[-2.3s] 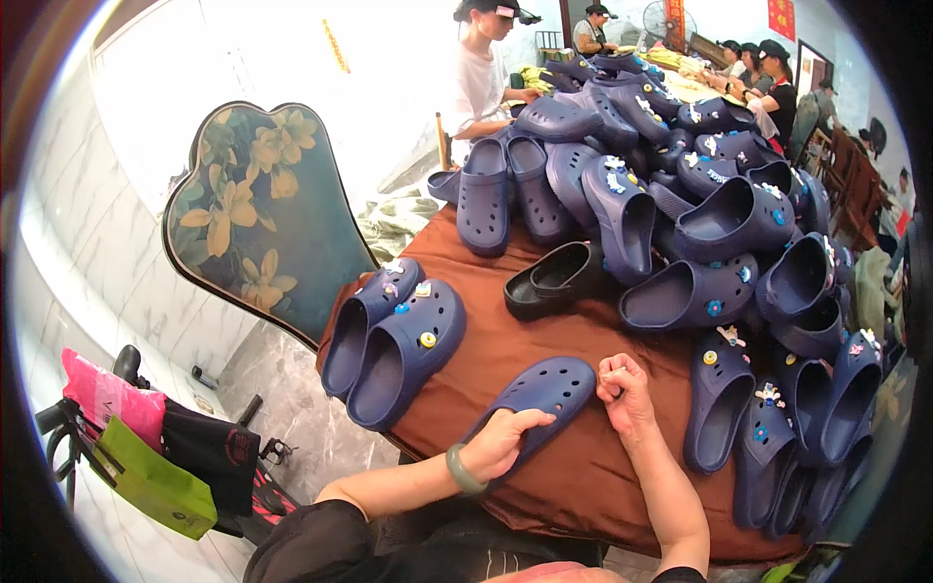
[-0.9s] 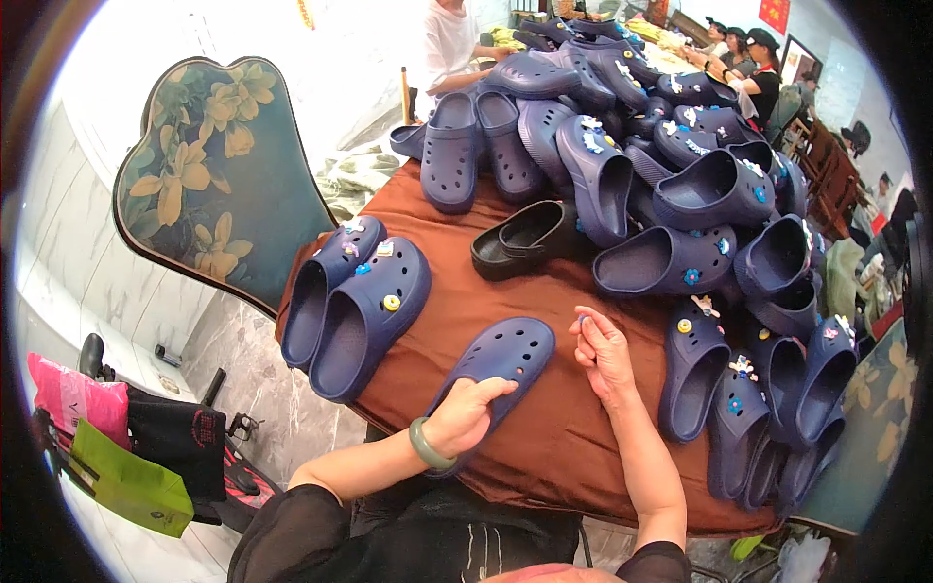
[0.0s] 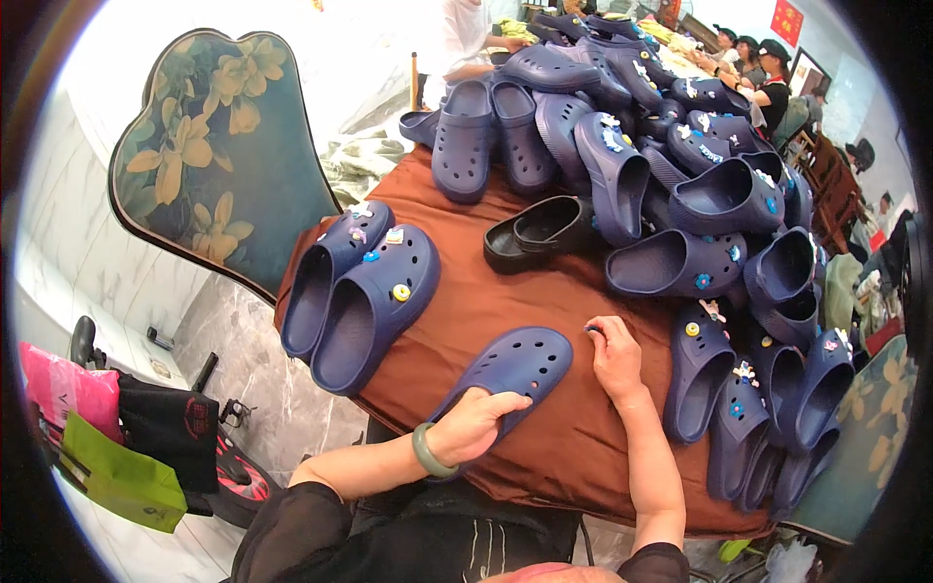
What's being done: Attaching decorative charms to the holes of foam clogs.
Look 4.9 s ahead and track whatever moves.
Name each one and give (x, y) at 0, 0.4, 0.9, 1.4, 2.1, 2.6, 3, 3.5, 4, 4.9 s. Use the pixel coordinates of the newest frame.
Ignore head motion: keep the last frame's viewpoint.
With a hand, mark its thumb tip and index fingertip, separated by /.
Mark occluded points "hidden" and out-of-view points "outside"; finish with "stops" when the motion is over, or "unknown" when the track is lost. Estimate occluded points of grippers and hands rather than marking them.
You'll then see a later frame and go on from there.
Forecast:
navy clog with small candy charms: (506, 379) (524, 363) (519, 376) (521, 370) (515, 370) (524, 365) (521, 371) stops
right hand: (594, 331)/(594, 323) (584, 329)/(588, 325) (594, 336)/(599, 331) (586, 338)/(590, 328) (582, 345)/(582, 334) (578, 343)/(581, 331) (577, 347)/(578, 336) (577, 344)/(577, 334) (579, 343)/(580, 333) (589, 336)/(588, 330)

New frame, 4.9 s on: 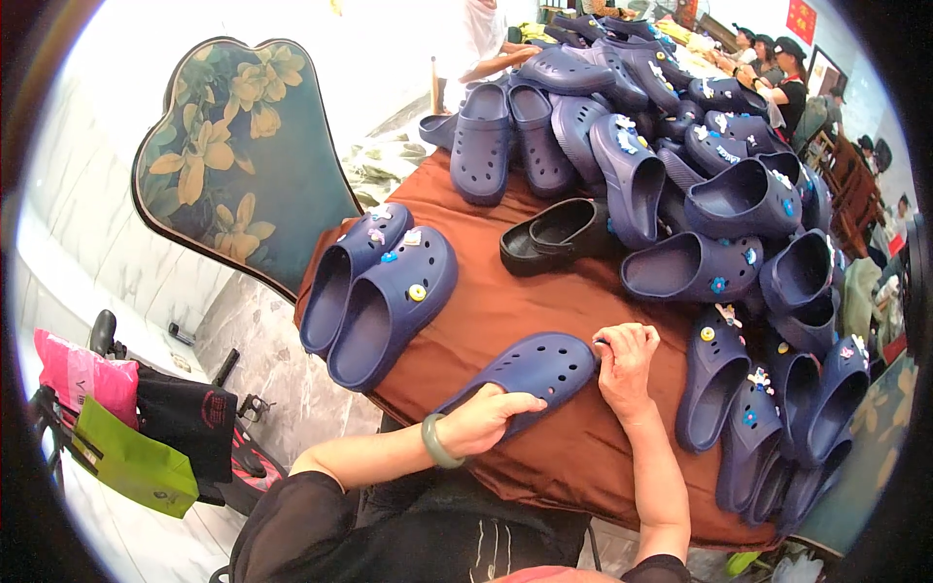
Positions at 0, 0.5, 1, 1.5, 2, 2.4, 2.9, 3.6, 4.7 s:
round candy charm with pink bow: hidden hidden (606, 330) (605, 320) (572, 346) (564, 350) (563, 350) (557, 350) (556, 340)
right hand: (600, 345)/(599, 338) (606, 339)/(603, 331) (607, 336)/(605, 325) (612, 330)/(606, 318) (585, 353)/(581, 343) (576, 366)/(569, 351) (576, 373)/(570, 355) (613, 339)/(616, 324) (588, 367)/(588, 359)

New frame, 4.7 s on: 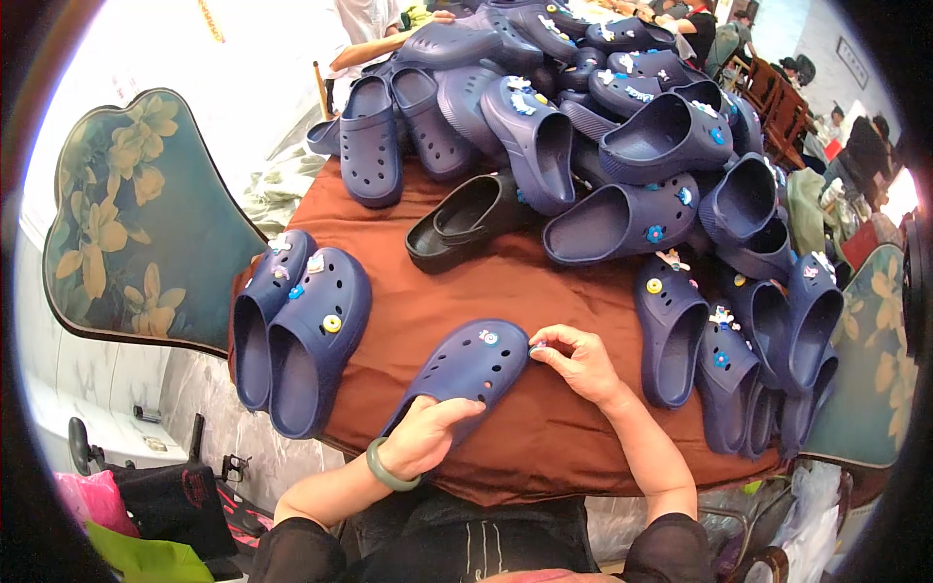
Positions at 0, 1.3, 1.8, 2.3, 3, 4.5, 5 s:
navy clog with small candy charms: (464, 375) (464, 375) (464, 375) (467, 375) (468, 392) (461, 393) (463, 386)
round candy charm with pink bow: (488, 337) (489, 336) (490, 338) (490, 343) (503, 359) (498, 352) (500, 344)
pink and blue lollipop charm: (538, 345) (536, 348) (532, 362) (512, 387) (507, 394) (485, 416) (486, 409)
left hand: (478, 406)/(487, 377) (479, 404)/(485, 372) (480, 407)/(485, 377) (480, 418)/(486, 384) (489, 433)/(497, 402) (480, 408)/(503, 407) (493, 415)/(493, 406)
right hand: (533, 352)/(531, 344) (529, 353)/(525, 346) (528, 370)/(524, 361) (507, 410)/(508, 396) (514, 413)/(510, 395) (518, 420)/(506, 406) (517, 427)/(503, 400)

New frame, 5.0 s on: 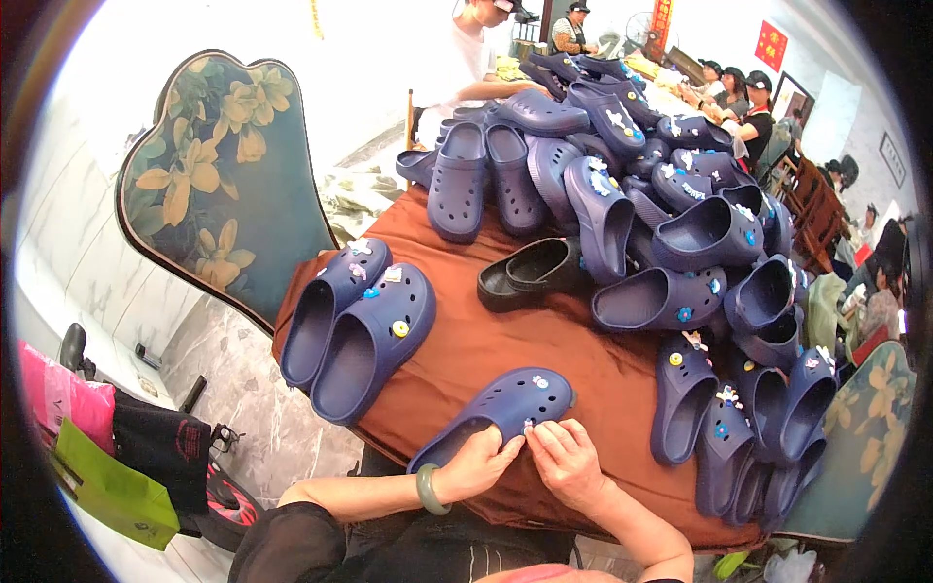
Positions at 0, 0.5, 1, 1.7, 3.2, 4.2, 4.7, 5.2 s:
navy clog with small candy charms: (499, 411) (497, 411) (498, 414) (497, 431) (506, 437) (473, 437) stops
navy clog with white figure and yellow ring charms: (682, 396) (682, 396) (682, 396) (682, 396) (636, 431) (661, 405) stops
round candy charm with pink bow: (539, 382) (538, 379) (540, 384) (558, 404) (543, 421) (544, 437) stops
pink and blue lollipop charm: (528, 426) (522, 423) (524, 428) (539, 455) (500, 458) (500, 476) (508, 474) (509, 472)
multicolored charm with black back: (573, 398) (573, 398) (573, 398) (573, 398) (573, 398) (573, 393) (570, 395) (512, 410)
left hand: (520, 441)/(520, 435) (518, 437)/(518, 423) (520, 438)/(517, 430) (525, 466)/(528, 448) (485, 429)/(500, 418) (488, 473)/(505, 430) (504, 466)/(522, 424) (504, 462)/(523, 420)
right hand: (538, 456)/(534, 429) (536, 458)/(529, 430) (547, 459)/(530, 431) (546, 483)/(531, 456) (674, 430)/(673, 405) (576, 402)/(579, 388) (563, 406)/(569, 388) (537, 428)/(524, 411)

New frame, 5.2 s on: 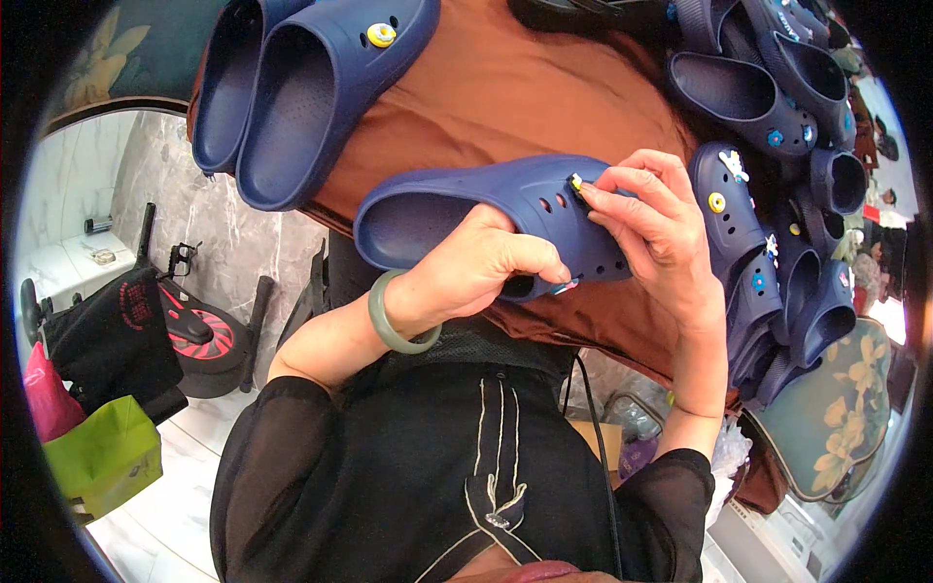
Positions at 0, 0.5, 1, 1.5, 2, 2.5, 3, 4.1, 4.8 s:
navy clog with small candy charms: (503, 216) (487, 208) (503, 208) (504, 189) (509, 200) (424, 128) (408, 90) (427, 73) (431, 44)
round candy charm with pink bow: (630, 237) (627, 231) (624, 225) (638, 217) (601, 145) (554, 73) (502, 14) (482, 12) outside
pink and blue lollipop charm: (564, 286) (575, 255) (560, 250) (549, 239) (544, 236) (487, 106) (458, 65) (474, 57) (476, 17)
multicolored charm with black back: (577, 184) (562, 166) (566, 179) (575, 167) (583, 168) (457, 53) (423, 22) (409, 32) hidden
left hand: (562, 271)/(589, 202) (572, 231)/(593, 198) (561, 250)/(553, 233) (545, 231)/(543, 222) (273, 87)/(227, 36) (286, 40)/(285, 10) (282, 32)/(276, 7) (475, 104)/(460, 73) (460, 66)/(429, 68)
right hand: (603, 217)/(596, 189) (590, 208)/(575, 178) (611, 178)/(605, 153) (611, 179)/(599, 158) (574, 273)/(595, 172) (528, 129)/(489, 63) (528, 123)/(531, 59) (582, 181)/(601, 186) (606, 172)/(621, 182)

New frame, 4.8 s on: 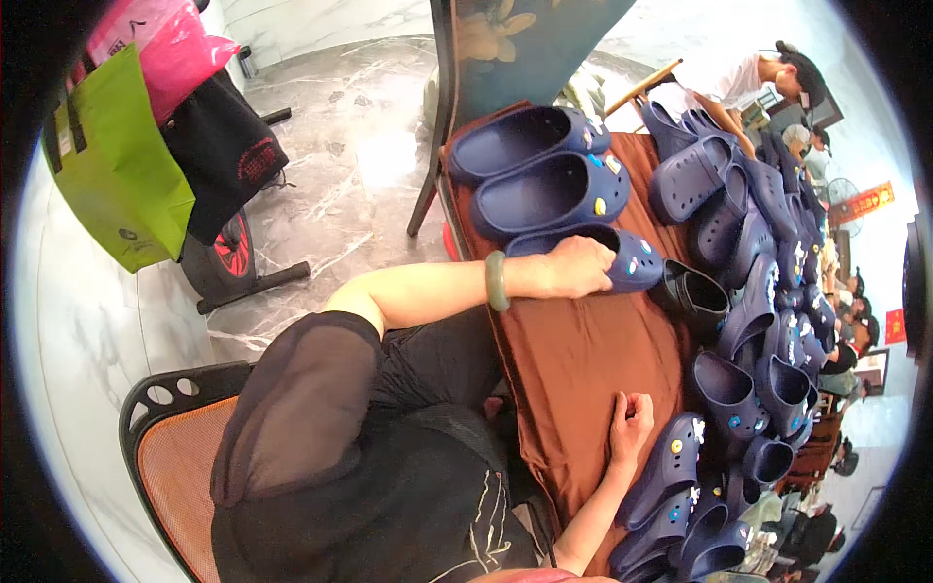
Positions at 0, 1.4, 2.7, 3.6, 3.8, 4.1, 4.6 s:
navy clog with small candy charms: (598, 257) (588, 229) (586, 244) stops
navy clog with blue flower and heart charms: (767, 461) (767, 461) (638, 392) (596, 372) (593, 369) (585, 369) (582, 369)
white cartoon figure charm: hidden hidden (714, 397) (648, 398) (641, 396) (643, 395) (675, 390)
left hand: (609, 285)/(592, 271) (599, 219)/(596, 217) (611, 396)/(627, 376) (607, 383)/(615, 373) (608, 383)/(617, 374) (607, 386)/(618, 376) (630, 391)/(631, 381)
right hand: (621, 396)/(626, 406) (599, 385)/(609, 389) (573, 450)/(590, 435) (613, 406)/(646, 379) (618, 393)/(643, 377) (620, 393)/(641, 378) (668, 392)/(670, 390)

